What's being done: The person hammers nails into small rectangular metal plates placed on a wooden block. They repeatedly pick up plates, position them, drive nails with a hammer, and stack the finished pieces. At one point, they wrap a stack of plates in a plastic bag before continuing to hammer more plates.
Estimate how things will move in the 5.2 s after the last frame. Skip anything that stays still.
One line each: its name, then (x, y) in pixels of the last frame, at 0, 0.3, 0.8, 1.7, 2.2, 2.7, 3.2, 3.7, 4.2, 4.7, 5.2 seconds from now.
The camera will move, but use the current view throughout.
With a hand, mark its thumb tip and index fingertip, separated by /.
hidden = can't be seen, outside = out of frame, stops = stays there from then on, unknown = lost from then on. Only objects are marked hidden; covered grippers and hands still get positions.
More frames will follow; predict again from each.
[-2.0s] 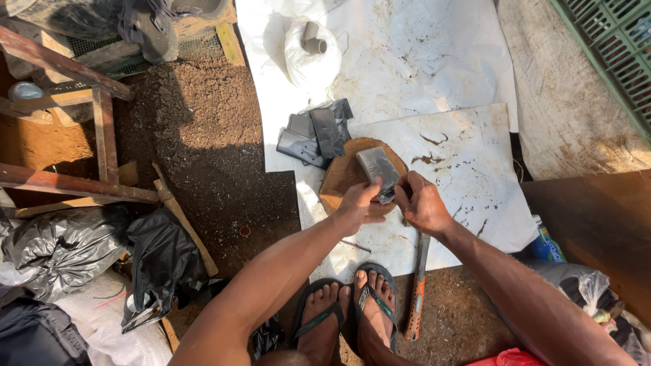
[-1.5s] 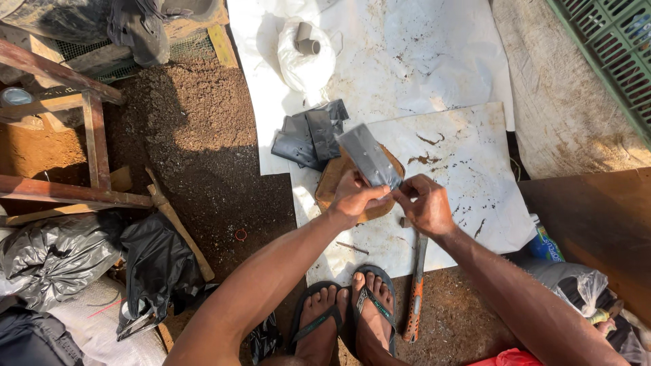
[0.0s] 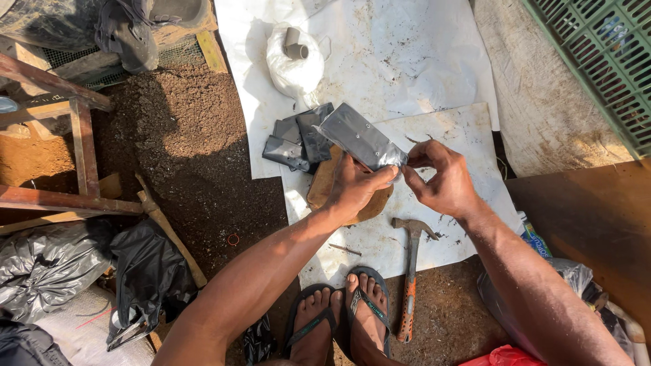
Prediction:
thick stack of black plastic sheets: (361, 139) (364, 137) (374, 140) (363, 151) (359, 177) (374, 197) (371, 195) (371, 190) (369, 189) (362, 187) (359, 194)
clear plastic wrapper: (361, 139) (364, 137) (374, 140) (363, 151) (359, 177) (374, 197) (373, 195) (371, 187) (370, 188) (362, 187) (357, 194)
left hand: (391, 170)/(388, 161) (396, 169)/(381, 154) (399, 170)/(383, 150) (385, 169)/(387, 171) (375, 183)/(381, 194) (389, 207)/(384, 186) (375, 190)/(374, 184) (371, 193)/(376, 177) (363, 184)/(366, 173) (353, 175)/(357, 166) (348, 170)/(356, 150)
right hand: (407, 170)/(413, 160) (407, 173)/(412, 163) (423, 167)/(419, 168) (403, 173)/(411, 178) (392, 184)/(395, 192) (390, 205)/(392, 202) (386, 208)/(388, 203) (375, 206)/(384, 190) (387, 192)/(377, 185) (379, 207)/(371, 198) (383, 192)/(380, 188)

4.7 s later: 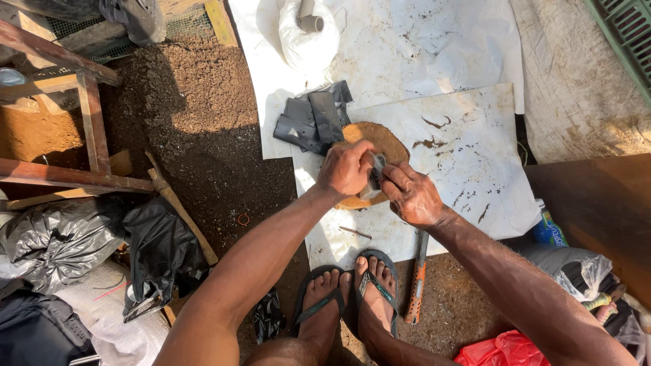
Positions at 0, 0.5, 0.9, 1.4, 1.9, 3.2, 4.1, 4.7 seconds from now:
thick stack of black plastic sheets: (375, 171) (372, 178) (380, 177) (381, 177) (380, 185) (426, 156) (401, 161) (424, 168)
clear plastic wrapper: (375, 171) (370, 178) (381, 176) (380, 176) (381, 182) (425, 155) (398, 156) (411, 155)
left hand: (366, 157)/(371, 148) (362, 152)/(371, 131) (375, 183)/(379, 159) (375, 151)/(372, 153) (375, 210)/(375, 165) (375, 128)/(378, 131) (361, 103)/(357, 109) (387, 134)/(387, 128)
right hand: (393, 193)/(386, 183) (399, 177)/(396, 173) (398, 161)/(401, 170) (391, 187)/(390, 163) (393, 184)/(392, 188) (479, 199)/(477, 195) (430, 198)/(430, 183) (450, 201)/(451, 180)

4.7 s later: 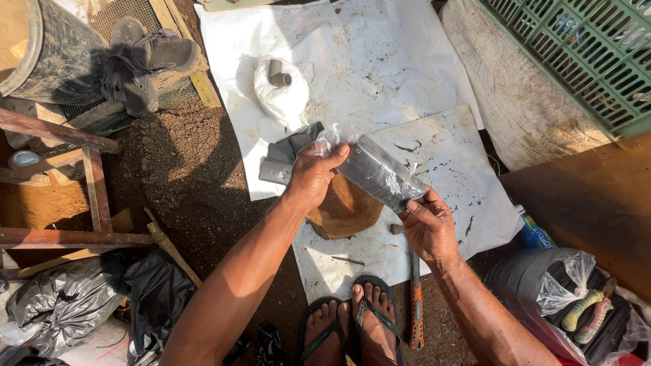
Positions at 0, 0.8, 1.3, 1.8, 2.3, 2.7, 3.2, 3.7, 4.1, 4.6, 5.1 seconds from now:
thick stack of black plastic sheets: (382, 175) (393, 185) (439, 167) (413, 178) (351, 182) (343, 184) (350, 194) (370, 200) (378, 199) (359, 201) (375, 206)
clear plastic wrapper: (370, 166) (322, 147) (419, 271) outside stops
claw hammer with orange handle: (416, 281) (416, 281) (416, 281) (416, 281) (416, 281) (409, 276) (442, 277) stops
left hand: (344, 150)/(344, 145) (297, 129)/(296, 130) (398, 243)/(405, 225) (369, 183)/(401, 196) (354, 175)/(365, 166) (335, 168)/(362, 165) (353, 182)/(374, 182) (358, 168)/(370, 178) (366, 193)/(385, 190) (372, 188)/(373, 193) (373, 197)/(379, 200)
right hand: (411, 202)/(411, 183) (417, 198)/(418, 190) (466, 189)/(475, 173) (419, 205)/(442, 189) (392, 232)/(412, 209) (403, 259)/(424, 236) (432, 246)/(447, 239) (376, 220)/(380, 203) (392, 220)/(379, 207) (380, 214)/(384, 202) (381, 219)/(384, 205)

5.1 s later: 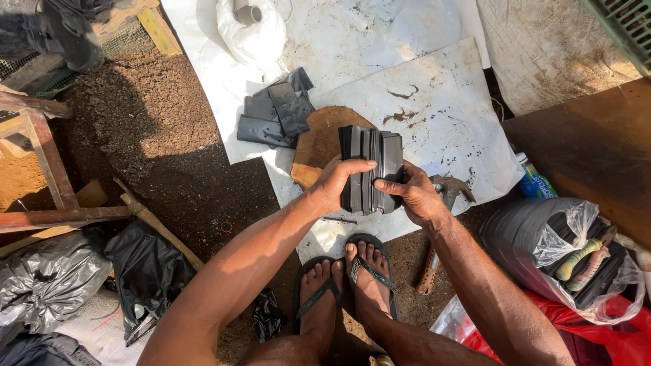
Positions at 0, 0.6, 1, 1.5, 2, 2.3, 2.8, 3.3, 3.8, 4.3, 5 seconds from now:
thick stack of black plastic sheets: (371, 170) (379, 189) (401, 195) (405, 194) (408, 195) (408, 193) (411, 193) (389, 195) stops
thin bundle of black plastic sheets: hidden hidden hidden hidden hidden hidden (408, 197) (352, 177) (347, 167) (348, 166) (342, 164)
left hand: (369, 162)/(376, 163) (383, 169)/(376, 189) (385, 200)/(369, 191) (382, 206)/(370, 198) (389, 211)/(378, 201) (400, 224)/(391, 204) (394, 213)/(385, 194) (343, 188)/(349, 154) (321, 174)/(323, 165) (322, 171)/(326, 159) (320, 165)/(322, 158)
right hand: (378, 184)/(381, 165) (376, 193)/(382, 174) (393, 205)/(411, 184) (403, 227)/(433, 201) (402, 227)/(433, 205) (407, 223)/(430, 207) (409, 229)/(417, 228) (369, 181)/(369, 177) (369, 173)/(370, 162) (369, 166)/(367, 159) (367, 162)/(368, 162)

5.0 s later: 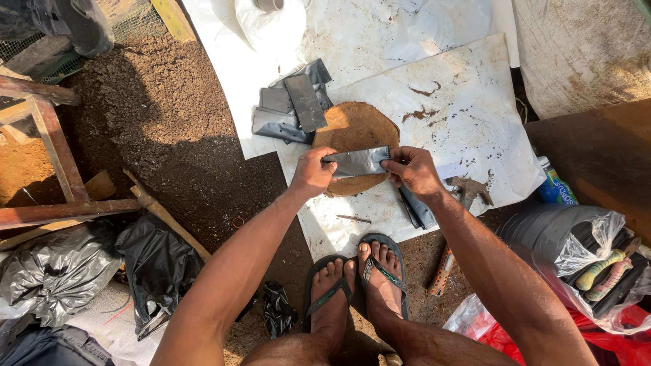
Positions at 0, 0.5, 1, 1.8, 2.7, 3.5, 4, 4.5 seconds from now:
thin bundle of black plastic sheets: (358, 163) (351, 158) (353, 150) (355, 154) (355, 161) (347, 162) stops
long metal nail: (354, 218) (354, 218) (354, 218) (354, 218) (354, 218) (353, 219) (395, 187) (369, 156)
left hand: (335, 163)/(338, 155) (328, 160)/(325, 153) (323, 156)/(325, 148) (328, 159)/(328, 152) (340, 157)/(337, 149) (363, 159)/(366, 150) (360, 163)/(359, 150) (363, 172)/(362, 152)
right hand: (385, 163)/(386, 162) (377, 157)/(381, 160) (381, 150)/(380, 153) (383, 154)/(382, 149) (377, 163)/(383, 167) (363, 219)/(363, 211) (396, 193)/(394, 191) (381, 154)/(379, 152)

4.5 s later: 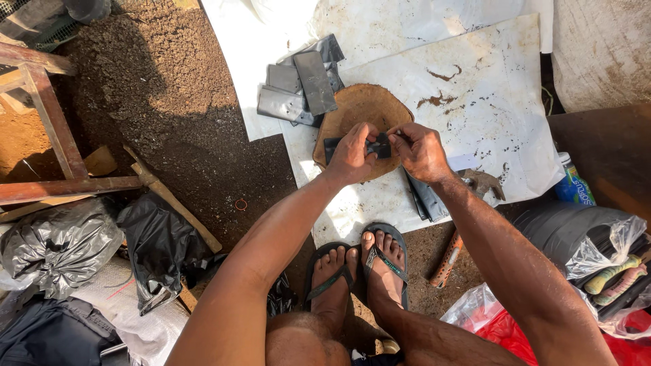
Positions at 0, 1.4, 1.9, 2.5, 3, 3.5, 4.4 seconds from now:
thin bundle of black plastic sheets: (357, 147) (359, 147) (358, 148) (358, 149) (356, 150) (353, 149) (349, 134)
claw hammer with orange handle: (463, 225) (466, 224) (489, 210) (447, 180) (445, 176) (434, 175) (415, 226)
long metal nail: (380, 139) (381, 141) (379, 141) (377, 142) (381, 142) (378, 142) (346, 113)
left hand: (372, 156)/(373, 135) (380, 143)/(380, 141) (379, 141)/(380, 139) (376, 145)/(377, 142) (369, 151)/(380, 143) (366, 152)/(376, 147) (337, 101)/(347, 108)
right hand: (392, 137)/(391, 136) (457, 222)/(472, 232) (475, 208)/(476, 205) (432, 186)/(434, 186) (436, 181)/(445, 183) (433, 182)/(443, 186) (402, 210)/(403, 224)

